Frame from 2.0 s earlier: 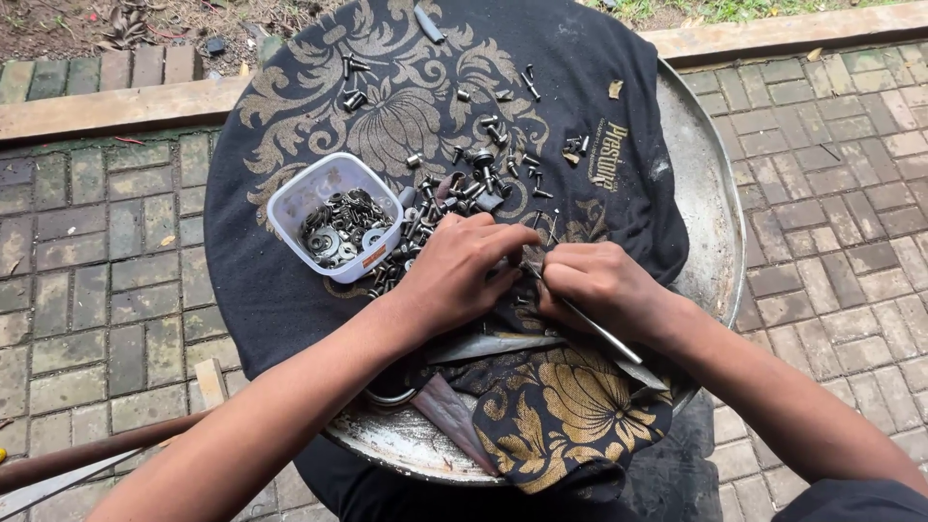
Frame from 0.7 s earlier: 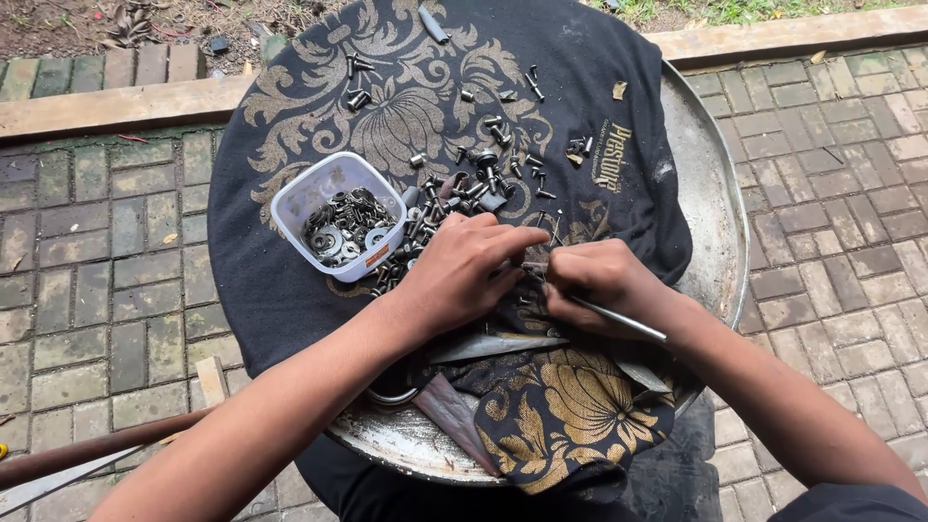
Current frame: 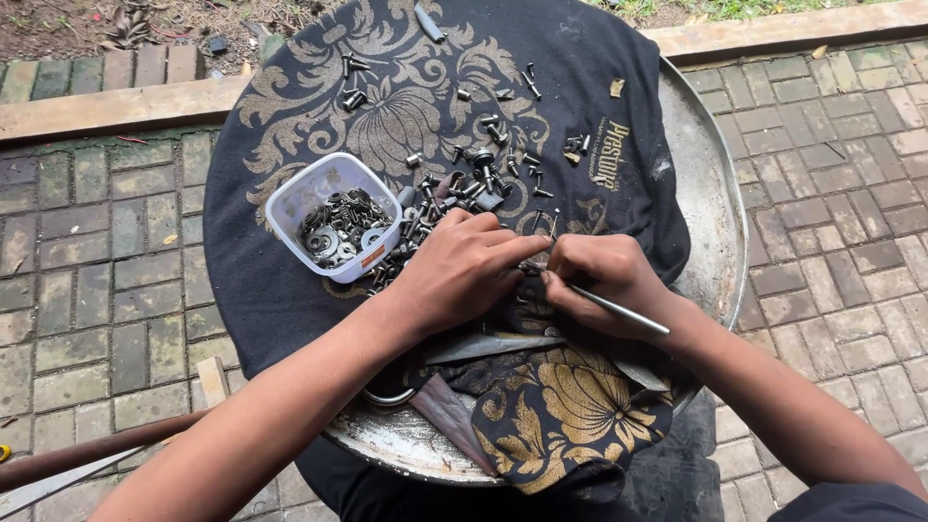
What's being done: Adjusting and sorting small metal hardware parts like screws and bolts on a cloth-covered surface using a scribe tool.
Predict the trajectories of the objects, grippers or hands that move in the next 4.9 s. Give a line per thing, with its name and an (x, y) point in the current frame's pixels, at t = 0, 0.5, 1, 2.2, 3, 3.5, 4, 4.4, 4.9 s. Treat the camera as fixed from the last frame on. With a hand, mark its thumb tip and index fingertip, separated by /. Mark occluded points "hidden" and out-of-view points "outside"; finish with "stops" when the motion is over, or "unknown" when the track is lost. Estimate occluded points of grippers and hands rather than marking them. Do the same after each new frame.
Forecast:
left hand: (513, 272)/(544, 241) (514, 274)/(508, 268) stops

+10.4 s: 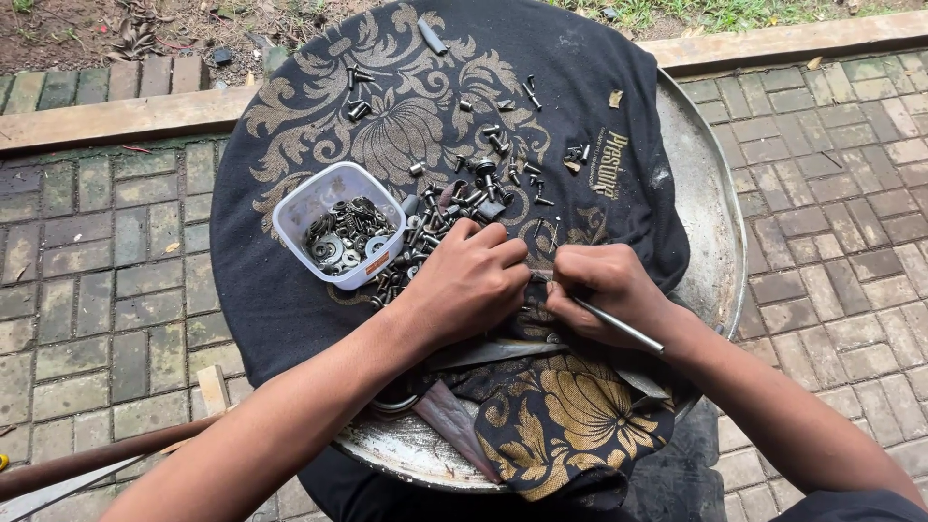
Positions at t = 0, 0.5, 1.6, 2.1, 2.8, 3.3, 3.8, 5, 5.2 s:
thin metal scribe tool: (597, 313) (593, 312) (598, 314) (593, 321) (588, 319) (599, 308) (590, 308) (605, 294) (599, 298)

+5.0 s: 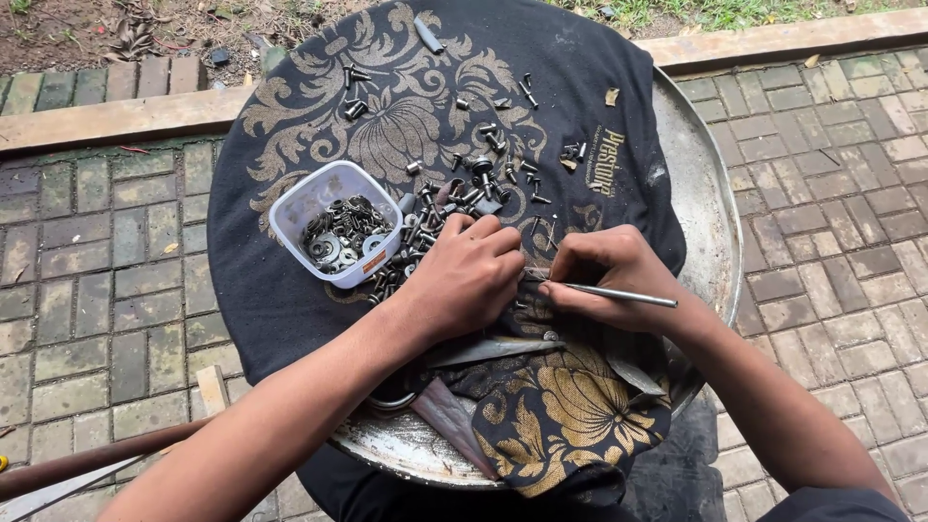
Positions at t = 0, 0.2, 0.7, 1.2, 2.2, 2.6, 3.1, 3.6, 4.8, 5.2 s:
thin metal scribe tool: (603, 291) (597, 296) (598, 301) (590, 315) (595, 268) (603, 275) (617, 281) (627, 281) (641, 296) (645, 285)
right hand: (545, 287)/(561, 288) (543, 292)/(558, 296) (546, 300)/(541, 299) (545, 306)/(540, 305) (547, 295)/(548, 301) (547, 287)/(556, 294) (565, 297)/(574, 305) (565, 303)/(572, 307) (567, 330)/(588, 308) (570, 318)/(589, 297)

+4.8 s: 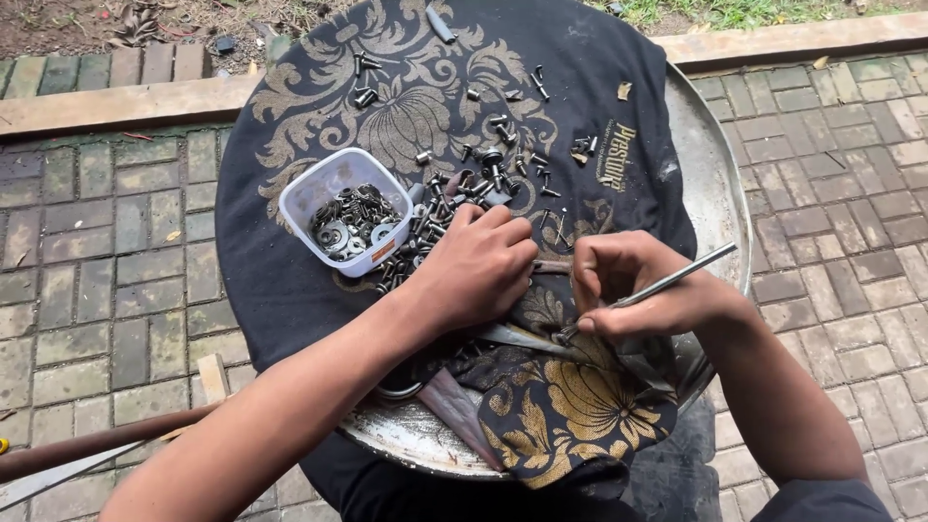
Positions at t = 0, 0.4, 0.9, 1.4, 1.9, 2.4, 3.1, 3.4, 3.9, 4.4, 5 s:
thin metal scribe tool: (652, 290) (658, 278) (649, 264) (631, 282) (602, 303) (602, 306) (608, 302) (609, 302) (600, 310) (600, 315) (595, 317)
right hand: (577, 323)/(599, 301) (581, 311)/(600, 290) (586, 258)/(582, 251) (570, 275)/(577, 273) (576, 291)/(589, 295) (577, 297)/(596, 304) (574, 294)/(591, 300) (573, 295)/(589, 298) (570, 299)/(589, 304) stops

